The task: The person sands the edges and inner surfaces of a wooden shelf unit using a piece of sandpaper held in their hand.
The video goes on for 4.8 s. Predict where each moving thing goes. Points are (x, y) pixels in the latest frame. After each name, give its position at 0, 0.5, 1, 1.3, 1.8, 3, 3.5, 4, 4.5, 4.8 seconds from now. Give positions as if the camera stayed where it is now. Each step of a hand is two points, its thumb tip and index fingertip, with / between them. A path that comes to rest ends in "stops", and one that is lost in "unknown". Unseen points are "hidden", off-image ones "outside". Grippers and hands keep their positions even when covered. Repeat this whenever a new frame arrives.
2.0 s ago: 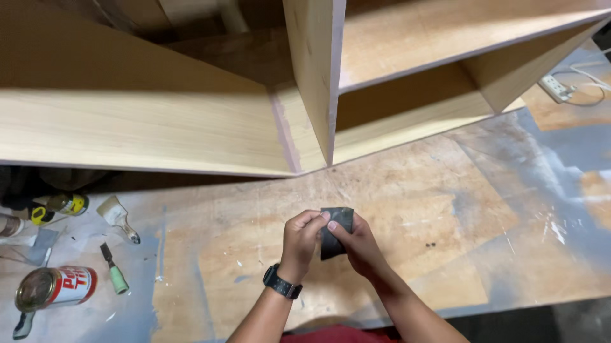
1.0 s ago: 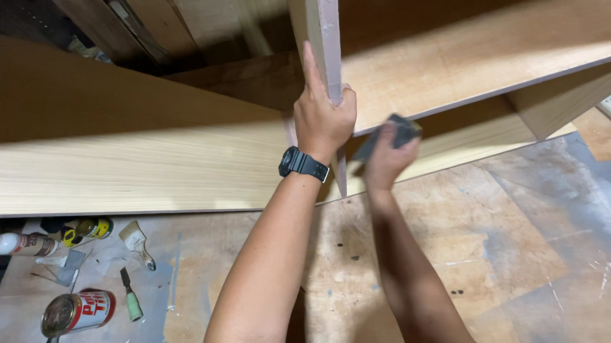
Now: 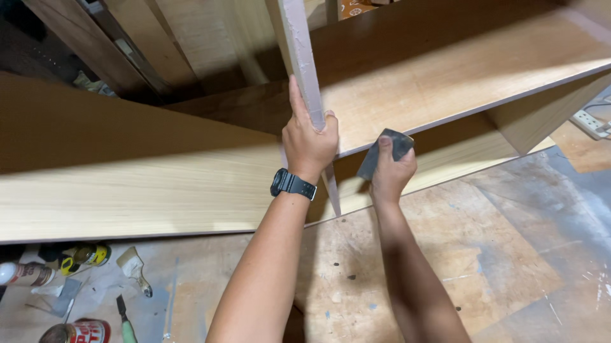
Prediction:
folded dark gray sandpaper: (387, 152) (381, 155) (360, 161) (382, 153) (346, 166) (347, 174) (334, 161) (342, 169) (339, 160) (339, 160)
left hand: (328, 117)/(291, 77) (328, 119)/(291, 79) (329, 117)/(291, 76) (327, 117)/(289, 77) (329, 116)/(288, 76) (340, 121)/(291, 90) (290, 124)/(293, 116) (342, 92)/(278, 32) (338, 86)/(291, 35) (336, 86)/(292, 39)
right hand: (382, 134)/(387, 141) (373, 138)/(381, 145) (343, 151)/(355, 153) (380, 138)/(389, 144) (336, 155)/(343, 159) (333, 172)/(355, 177) (322, 157)/(348, 160) (330, 162)/(353, 166) (326, 156)/(354, 161) (325, 154)/(355, 162)

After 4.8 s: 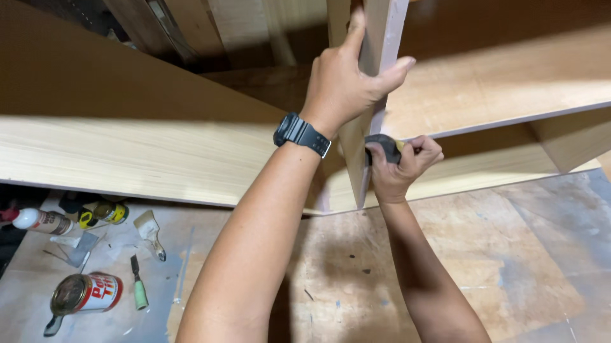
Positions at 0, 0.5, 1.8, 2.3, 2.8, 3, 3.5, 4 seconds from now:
left hand: (408, 64)/(362, 8) (405, 62)/(361, 10) (399, 58)/(356, 16) (397, 60)/(356, 19) (400, 56)/(353, 10) (401, 58)/(352, 9) (400, 56)/(350, 9) (402, 56)/(353, 14)
right hand: (369, 139)/(399, 152) (375, 153)/(403, 161) (372, 151)/(395, 152) (372, 138)/(402, 148) (374, 151)/(399, 160) (373, 139)/(400, 149) (378, 144)/(408, 153) (373, 149)/(402, 154)

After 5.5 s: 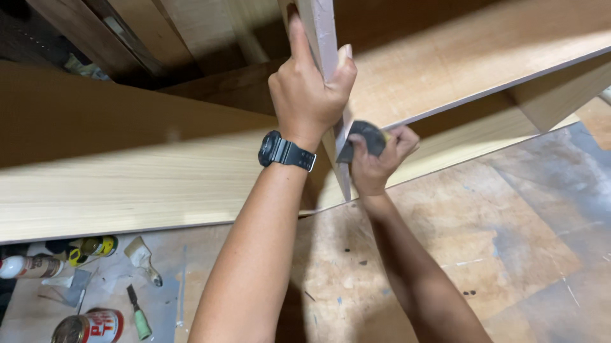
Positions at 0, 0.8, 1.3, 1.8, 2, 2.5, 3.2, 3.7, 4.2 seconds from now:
folded dark gray sandpaper: (363, 139) (402, 188) (450, 224) (457, 233) (452, 234) (411, 253) (396, 262) (398, 232) (381, 155)
left hand: (348, 51)/(295, 13) (333, 55)/(301, 22) (368, 156)/(330, 139) (354, 141)/(334, 147) (333, 151)/(334, 149) (352, 255)/(373, 256) (375, 263)/(377, 257) (373, 245)/(378, 237) (336, 101)/(270, 55)
right hand: (352, 137)/(381, 138) (400, 182)/(402, 181) (450, 211)/(455, 204) (458, 221)/(466, 214) (455, 225)/(461, 218) (406, 269)/(419, 265) (393, 275)/(398, 256) (383, 241)/(387, 239) (359, 157)/(368, 149)

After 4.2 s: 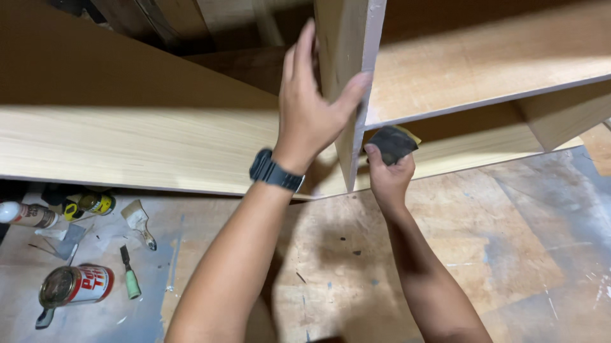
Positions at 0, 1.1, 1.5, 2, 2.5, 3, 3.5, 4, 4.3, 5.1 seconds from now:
folded dark gray sandpaper: (392, 145) (386, 144) (392, 135) (385, 140) (385, 144) (387, 134) (387, 133) (379, 143) (384, 139) (384, 138)
left hand: (365, 78)/(308, 23) (382, 44)/outside (380, 44)/outside (379, 44)/outside (383, 47)/outside (378, 50)/outside (379, 50)/outside stops
right hand: (370, 144)/(380, 137) (363, 137)/(367, 139) (368, 129)/(384, 130) (361, 138)/(365, 141) (360, 143)/(364, 146) (361, 134)/(364, 136) (365, 133)/(364, 135) (357, 144)/(357, 145) (362, 140)/(361, 144) (361, 139)/(365, 137)

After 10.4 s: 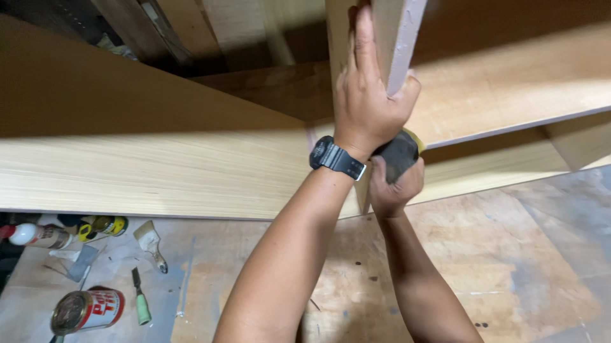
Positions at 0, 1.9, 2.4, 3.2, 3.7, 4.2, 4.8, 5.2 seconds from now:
folded dark gray sandpaper: (398, 155) (430, 264) (434, 256) (454, 240) (414, 284) (403, 281) (401, 216) (391, 162)
left hand: (406, 77)/(362, 7) outside (409, 172)/(363, 156) (378, 254)/(375, 228) (390, 262)/(400, 262) (384, 260)/(395, 258) (385, 197)/(380, 182) (371, 166)/(371, 166)
right hand: (381, 154)/(389, 155) (418, 278)/(419, 290) (423, 270)/(422, 285) (438, 257)/(439, 263) (423, 268)/(416, 249) (400, 276)/(410, 245) (396, 201)/(399, 201) (387, 155)/(391, 165)

